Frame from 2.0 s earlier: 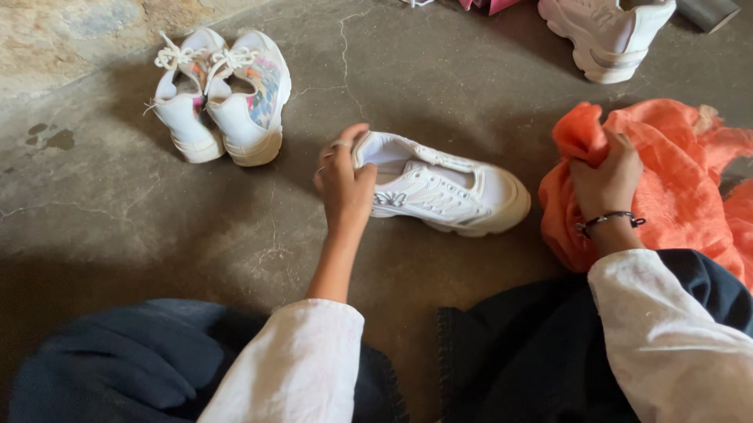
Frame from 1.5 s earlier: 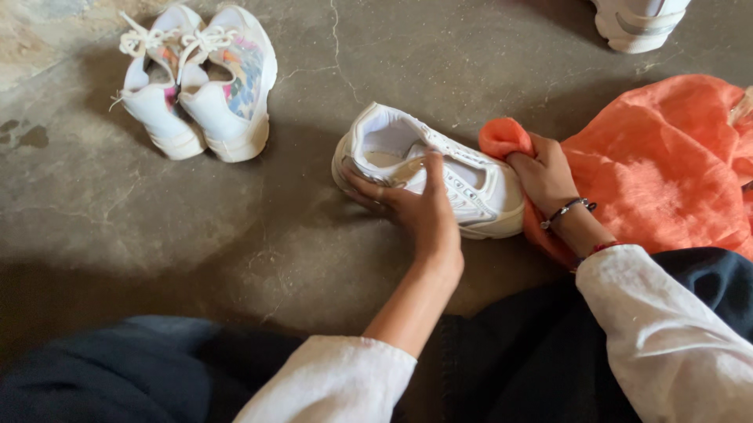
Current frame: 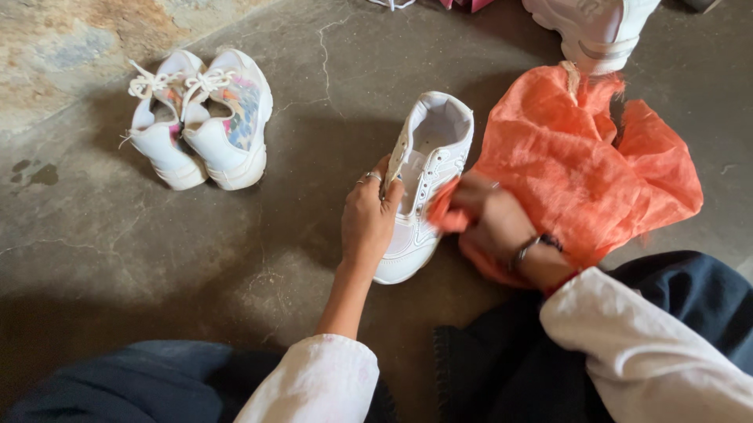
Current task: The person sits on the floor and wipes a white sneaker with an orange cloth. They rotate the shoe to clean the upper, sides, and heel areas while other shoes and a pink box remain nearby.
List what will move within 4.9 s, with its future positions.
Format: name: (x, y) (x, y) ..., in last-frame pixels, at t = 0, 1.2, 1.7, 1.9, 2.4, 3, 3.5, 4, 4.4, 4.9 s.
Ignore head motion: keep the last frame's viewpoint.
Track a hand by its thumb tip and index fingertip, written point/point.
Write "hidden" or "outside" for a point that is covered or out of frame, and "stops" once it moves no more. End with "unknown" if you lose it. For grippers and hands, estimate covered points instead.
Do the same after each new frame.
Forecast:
white laceless sneaker: (421, 182) (402, 171) (400, 170) (401, 173) (403, 168) (406, 172) (409, 170) (426, 191) stops
orange cloth: (576, 170) (569, 197) (560, 200) (565, 200) (568, 184) (575, 186) (574, 187) (600, 193) (578, 190) (590, 186)
left hand: (398, 178)/(389, 155) (389, 169)/(361, 150) (395, 172)/(365, 150) (394, 178)/(363, 149) (398, 178)/(363, 151) (393, 185)/(366, 152) (396, 186)/(370, 153) (405, 200)/(392, 161) stops
right hand: (468, 230)/(443, 207) (476, 258)/(468, 247) (439, 281)/(412, 265) (463, 284)/(437, 277) (468, 231)/(449, 194) (473, 215)/(474, 173) (443, 239)/(424, 211) (509, 175)/(513, 156) (439, 268)/(410, 240) (489, 178)/(500, 145)

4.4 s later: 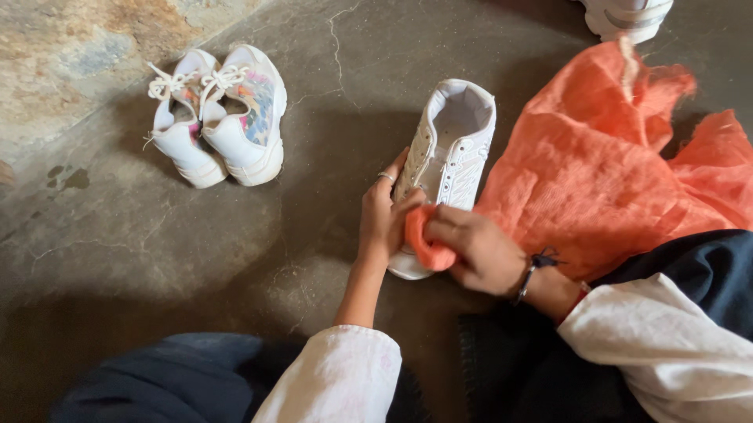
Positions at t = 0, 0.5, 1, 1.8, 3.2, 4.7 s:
white laceless sneaker: (446, 174) (440, 176) (439, 175) (432, 169) (422, 160) (422, 156)
orange cloth: (600, 170) (614, 163) (607, 159) (602, 157) (603, 169) (598, 155)
left hand: (420, 187)/(406, 149) (416, 188)/(407, 149) (415, 189)/(406, 149) (413, 186)/(394, 145) (409, 178)/(382, 144) (410, 172)/(378, 138)
right hand: (454, 256)/(423, 230) (504, 160)/(515, 124) (472, 186)/(458, 150) (484, 185)/(482, 118) (482, 245)/(434, 191) (481, 198)/(463, 135)

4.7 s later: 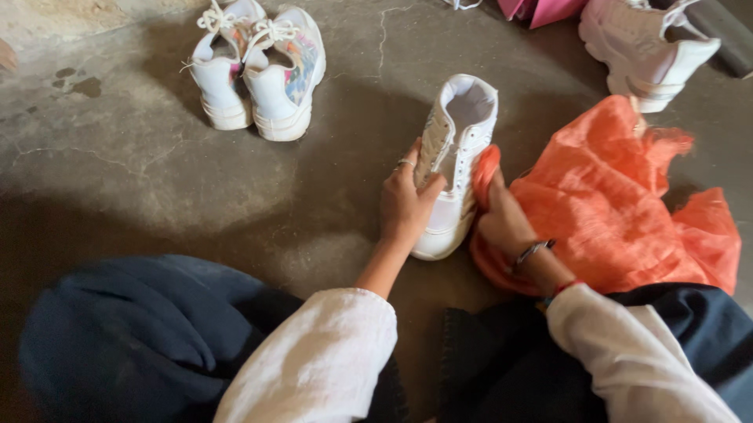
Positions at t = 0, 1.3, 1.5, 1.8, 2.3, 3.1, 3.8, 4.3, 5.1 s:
orange cloth: (606, 206) (610, 204) (615, 188) (604, 187) (621, 204) (603, 187) (611, 174) (611, 200) (616, 205)
left hand: (440, 176)/(418, 137) (443, 174)/(420, 138) (443, 171)/(418, 134) (442, 172)/(415, 136) (440, 172)/(416, 136) (443, 170)/(415, 133) (442, 171)/(415, 134) (441, 166)/(410, 134) (473, 191)/(474, 187)
right hand: (491, 219)/(489, 158) (489, 225)/(476, 164) (497, 177)/(490, 112) (484, 197)/(473, 134) (494, 261)/(466, 197) (479, 236)/(470, 161) (532, 136)/(540, 89) (502, 231)/(500, 220) (510, 220)/(496, 208)

